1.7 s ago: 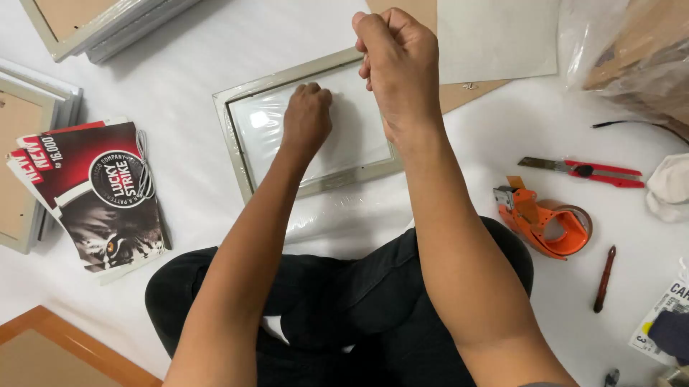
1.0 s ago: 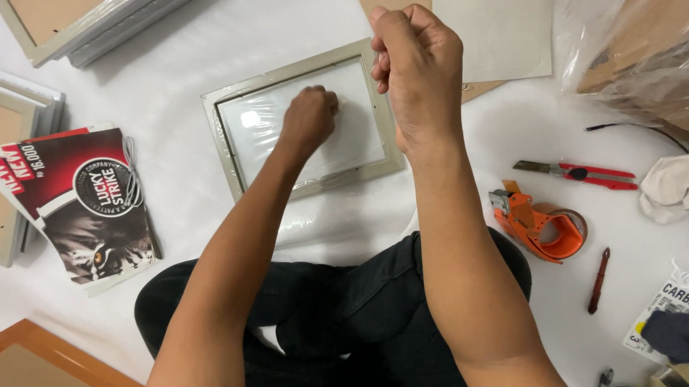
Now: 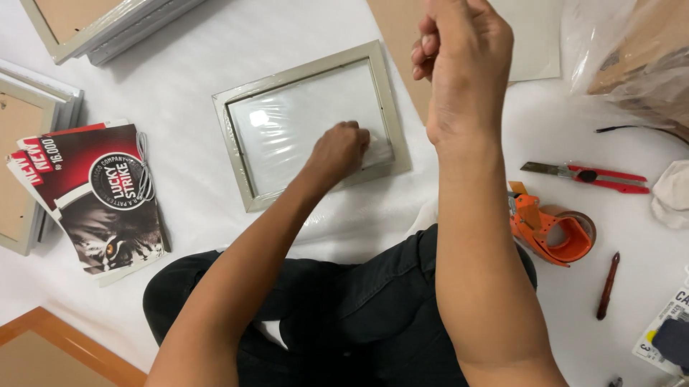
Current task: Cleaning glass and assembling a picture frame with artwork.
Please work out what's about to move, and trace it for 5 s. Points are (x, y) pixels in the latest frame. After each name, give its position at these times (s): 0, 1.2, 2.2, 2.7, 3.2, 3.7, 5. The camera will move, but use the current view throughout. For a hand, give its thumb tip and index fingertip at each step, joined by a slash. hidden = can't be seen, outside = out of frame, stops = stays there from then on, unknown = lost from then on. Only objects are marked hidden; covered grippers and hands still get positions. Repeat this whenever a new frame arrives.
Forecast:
white tissue: (365, 145) (398, 153) (277, 167) (307, 156) (306, 143) (312, 129) (298, 123)
left hand: (361, 142)/(360, 154) (386, 156)/(385, 162) (267, 148)/(268, 147) (309, 169)/(298, 157) (293, 139)/(302, 130) (304, 141)/(307, 132) (288, 128)/(292, 133)
right hand: outside/(432, 30) outside/(429, 30) (375, 38)/(372, 58) (323, 134)/(337, 144) (310, 147)/(320, 136) (320, 126)/(327, 126) (308, 120)/(321, 115)

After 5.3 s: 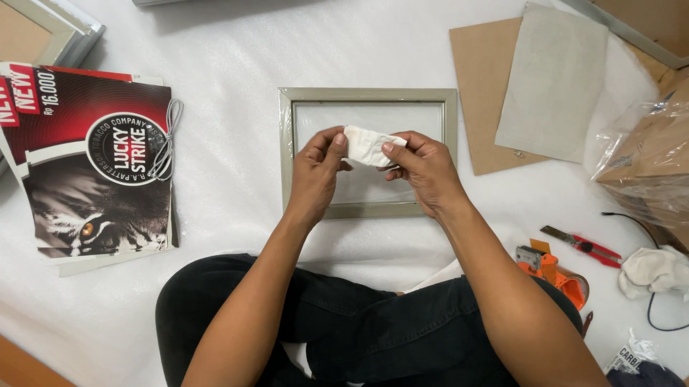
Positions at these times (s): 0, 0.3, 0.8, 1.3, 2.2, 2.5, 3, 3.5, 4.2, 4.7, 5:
white tissue: (371, 147) (361, 140) (358, 148) (368, 164) (429, 137) (453, 118) (459, 105) (455, 105) (335, 108) (346, 110) (447, 109)
left hand: (342, 133)/(350, 133) (360, 142)/(363, 149) (349, 146)/(355, 144) (359, 161)/(368, 164) (317, 159)/(292, 131) (310, 164)/(294, 131) (309, 165)/(297, 127) (305, 160)/(299, 125) (310, 162)/(300, 125) stops
right hand: (384, 145)/(382, 142) (375, 157)/(371, 149) (369, 175)/(359, 171) (373, 167)/(371, 156) (401, 165)/(422, 140) (425, 145)/(450, 119) (426, 119)/(467, 99) (423, 123)/(462, 103) (331, 138)/(337, 111) (351, 120)/(349, 119) (449, 118)/(451, 114)

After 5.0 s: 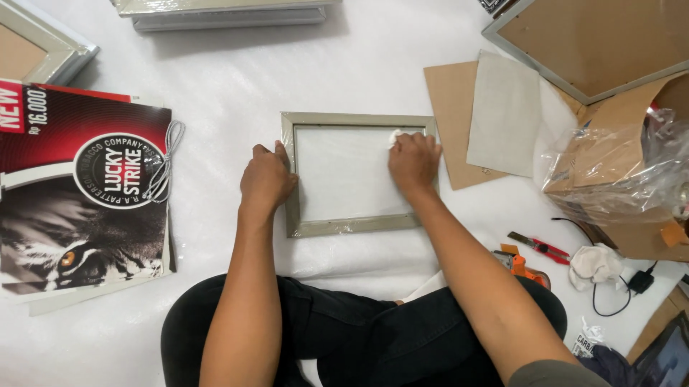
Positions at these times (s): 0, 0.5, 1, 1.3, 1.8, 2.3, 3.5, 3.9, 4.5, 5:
white tissue: (395, 139) (350, 132) (355, 144) (421, 153) (293, 150) (414, 157) (412, 179) (414, 180) (419, 182) (433, 173)
left hand: (290, 179)/(278, 149) (284, 172)/(277, 145) (289, 179)/(277, 148) (292, 176)/(277, 150) (289, 165)/(272, 148) (286, 172)/(272, 144) (288, 173)/(274, 146) (284, 176)/(270, 148) (286, 177)/(271, 151) (292, 181)/(271, 183)
right hand: (398, 145)/(399, 142) (355, 138)/(355, 141) (357, 151)/(359, 151) (423, 158)/(424, 159) (295, 160)/(295, 158) (415, 162)/(417, 164) (420, 180)/(419, 184) (299, 202)/(295, 200) (425, 184)/(425, 184) (441, 180)/(439, 176)

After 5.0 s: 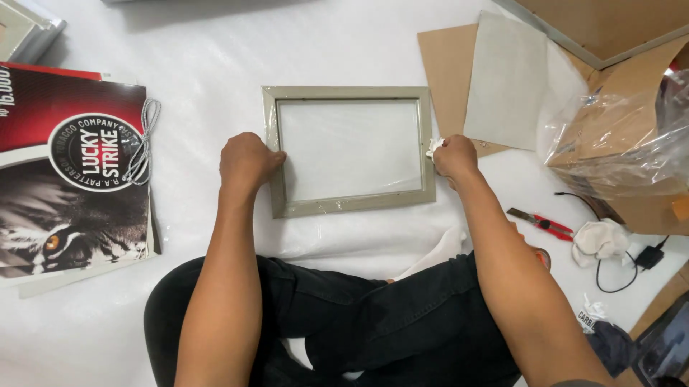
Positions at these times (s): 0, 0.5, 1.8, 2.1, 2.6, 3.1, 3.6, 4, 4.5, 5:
white tissue: (435, 148) (425, 132) (409, 108) (407, 107) (406, 106) (390, 123) (370, 135) (356, 145) (339, 161) (370, 165)
left hand: (280, 159)/(260, 162) (280, 149)/(255, 139) (375, 225)/(374, 226) (373, 228)/(372, 229) (379, 236)/(375, 234) (387, 250)/(378, 241) (376, 174)/(372, 183) (349, 150)/(343, 149) (338, 165)/(337, 156) (367, 167)/(359, 164)
right hand: (443, 156)/(441, 152) (438, 131)/(435, 127) (427, 109)/(418, 103) (424, 108)/(415, 102) (423, 106)/(414, 101) (406, 120)/(399, 117) (390, 132)/(388, 130) (370, 145)/(364, 140) (405, 115)/(393, 112) (434, 91)/(419, 84)

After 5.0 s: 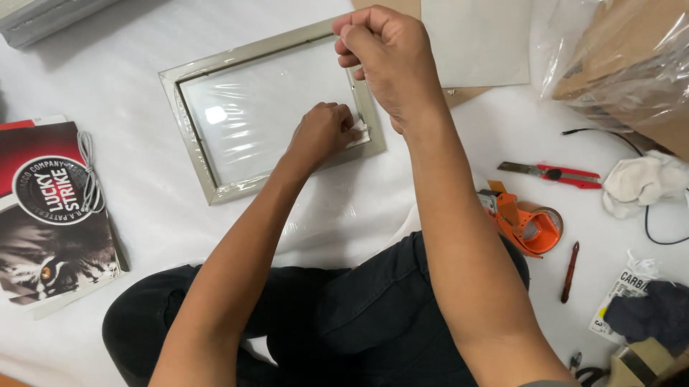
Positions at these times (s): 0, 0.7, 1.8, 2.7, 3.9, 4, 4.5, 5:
white tissue: (358, 133) (297, 144) (254, 144) (339, 129) hidden hidden hidden hidden
left hand: (356, 137)/(345, 135) (295, 148)/(286, 143) (260, 146)/(249, 148) (339, 133)/(329, 132) (307, 122)/(309, 125) (276, 130)/(278, 130) (224, 148)/(231, 156) (301, 125)/(310, 132)
right hand: (350, 38)/(331, 34) (376, 16)/(366, 32) (385, 9)/(373, 25) (388, 3)/(373, 28) (370, 19)/(357, 22) (369, 15)/(358, 27) (359, 16)/(351, 28) (361, 27)/(349, 29)

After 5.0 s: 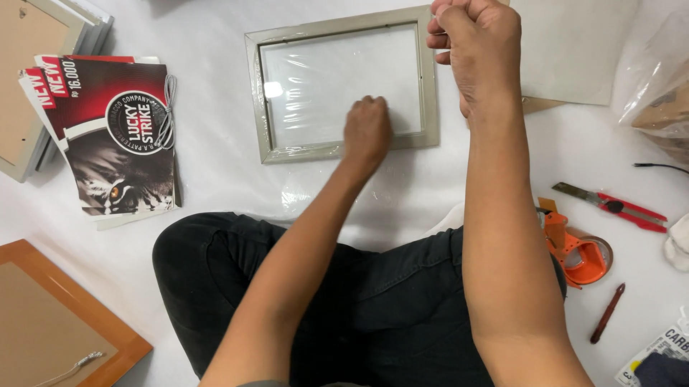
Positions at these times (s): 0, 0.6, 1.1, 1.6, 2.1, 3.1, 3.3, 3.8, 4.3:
white tissue: hidden hidden hidden hidden (409, 106) hidden hidden (290, 97) (357, 67)
left hand: (373, 112)/(381, 120) (284, 133)/(288, 123) (288, 130)/(295, 121) (302, 116)/(307, 122) (399, 110)/(403, 110) (384, 97)/(390, 99) (410, 94)/(411, 96) (285, 104)/(286, 106) (362, 87)/(366, 85)
right hand: (443, 15)/(431, 16) (440, 17)/(430, 17) (440, 23)/(427, 20) (443, 20)/(430, 16) (448, 22)/(431, 16) (454, 11)/(436, 8) (447, 18)/(426, 21) (412, 126)/(408, 108) (411, 110)/(413, 91)

